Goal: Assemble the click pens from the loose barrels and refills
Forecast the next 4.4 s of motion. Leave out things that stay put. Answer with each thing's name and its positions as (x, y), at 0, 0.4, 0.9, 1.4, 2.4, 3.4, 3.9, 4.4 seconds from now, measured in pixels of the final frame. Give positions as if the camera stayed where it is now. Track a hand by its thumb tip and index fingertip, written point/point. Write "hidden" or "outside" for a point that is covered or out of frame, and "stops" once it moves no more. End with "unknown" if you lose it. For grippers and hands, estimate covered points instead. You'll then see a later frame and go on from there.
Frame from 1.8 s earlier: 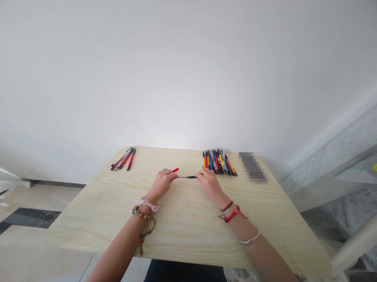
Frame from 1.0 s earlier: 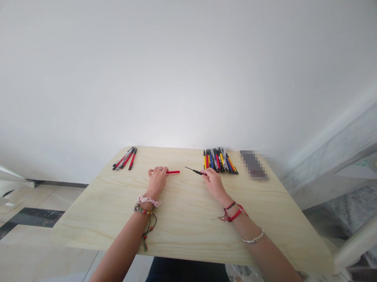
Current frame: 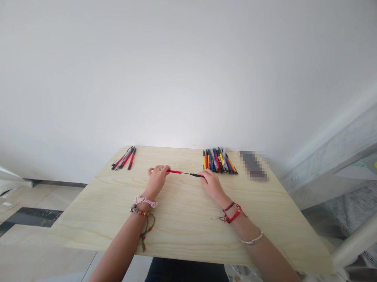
red click pen barrel: (174, 172) (182, 176) (184, 179) (185, 177) (186, 178) (185, 174) (185, 177) (209, 167)
left hand: (169, 171)/(171, 171) (177, 176)/(178, 175) (178, 178)/(180, 178) (180, 177)/(181, 177) (180, 177)/(181, 176) (171, 170)/(180, 167) (173, 174)/(185, 175) (189, 181)/(191, 176)
right hand: (201, 176)/(196, 175) (201, 176)/(196, 175) (199, 176)/(197, 174) (198, 179)/(197, 176) (199, 177)/(198, 180) (202, 175)/(202, 180) (195, 182)/(192, 172) (204, 171)/(207, 166)

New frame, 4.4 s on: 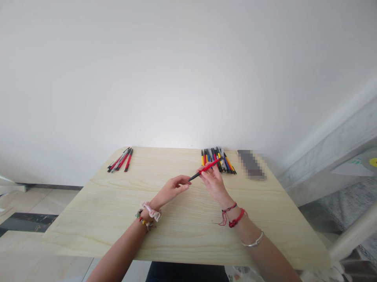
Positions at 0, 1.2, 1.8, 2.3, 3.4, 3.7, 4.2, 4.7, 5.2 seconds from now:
red click pen barrel: (207, 167) (214, 174) (211, 175) (219, 171) hidden hidden hidden hidden hidden
black pen grip with refill: (194, 176) (203, 181) (202, 185) (209, 181) hidden hidden hidden hidden hidden
red click pen barrel: (128, 161) (128, 161) (128, 161) (128, 161) (128, 161) (127, 159) (145, 162) (176, 174) (176, 175)
black pen grip tip: (131, 152) (131, 152) (131, 152) (131, 152) (131, 152) (130, 151) (154, 156) (187, 172) (188, 173)
left hand: (187, 182)/(189, 176) (190, 188)/(192, 186) (192, 189)/(193, 186) (189, 184)/(190, 185) (152, 167)/(154, 166) (135, 165)/(128, 165) (140, 167)/(140, 167) (167, 177)/(168, 175) (170, 177)/(170, 172)
right hand: (202, 172)/(205, 166) (228, 159)/(226, 166) (225, 159)/(221, 161) (226, 158)/(220, 156) (217, 163)/(212, 169) (214, 168)/(208, 172) (210, 183)/(204, 185) (208, 186)/(202, 189) (207, 186)/(202, 189)

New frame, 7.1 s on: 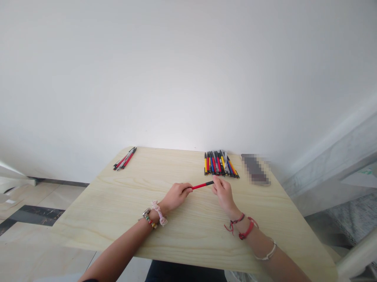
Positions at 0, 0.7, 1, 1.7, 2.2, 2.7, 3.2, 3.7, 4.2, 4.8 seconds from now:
red click pen barrel: (200, 186) (194, 184) (195, 185) (194, 187) (186, 183) (184, 171) (179, 168) (182, 169) (183, 169) (182, 173)
thin black ink refill: hidden hidden hidden hidden (200, 179) (197, 181) (192, 176) (194, 177) (195, 177) (190, 179)
left hand: (193, 187)/(193, 192) (188, 185)/(186, 194) (188, 185)/(187, 194) (187, 186)/(186, 195) (182, 181)/(181, 190) (184, 179)/(187, 179) (179, 176)/(180, 179) (181, 176)/(183, 179) (182, 177)/(184, 180) (181, 181)/(182, 183)
right hand: (214, 176)/(219, 188) (211, 181)/(209, 182) (210, 183)/(210, 180) (210, 179)/(209, 179) (217, 175)/(217, 174) (211, 176)/(211, 176) (213, 176)/(213, 176) (208, 179)/(205, 178) (209, 177)/(208, 178) (210, 177)/(208, 177)

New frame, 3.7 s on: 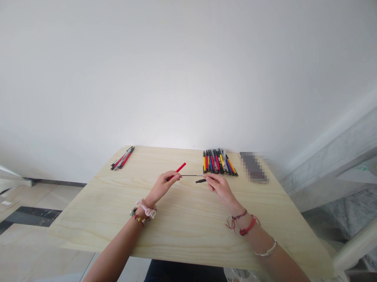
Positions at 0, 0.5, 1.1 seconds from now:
black pen grip tip: (201, 181) (204, 179) (207, 176)

